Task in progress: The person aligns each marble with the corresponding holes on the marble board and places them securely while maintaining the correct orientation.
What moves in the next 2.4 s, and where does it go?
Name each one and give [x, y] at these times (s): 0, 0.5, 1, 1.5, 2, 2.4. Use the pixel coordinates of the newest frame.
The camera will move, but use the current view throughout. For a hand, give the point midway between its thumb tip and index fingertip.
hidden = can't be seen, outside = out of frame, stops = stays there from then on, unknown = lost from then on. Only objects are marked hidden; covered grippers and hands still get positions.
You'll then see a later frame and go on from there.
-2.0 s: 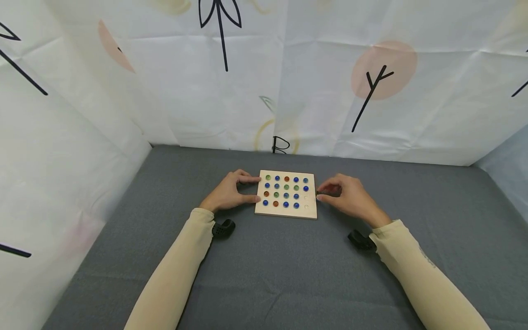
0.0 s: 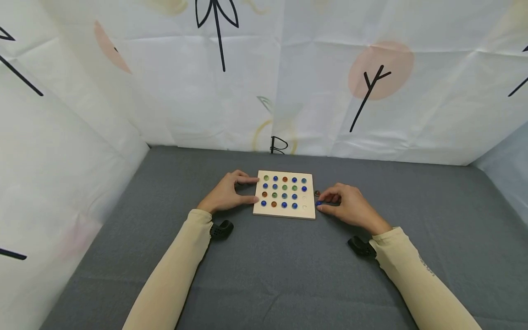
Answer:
blue glass marble: [319, 203] [321, 202] [322, 193] [318, 194] [311, 193] [306, 195]
right hand: [319, 206] [320, 205] [322, 197] [319, 196] [310, 197] [306, 198]

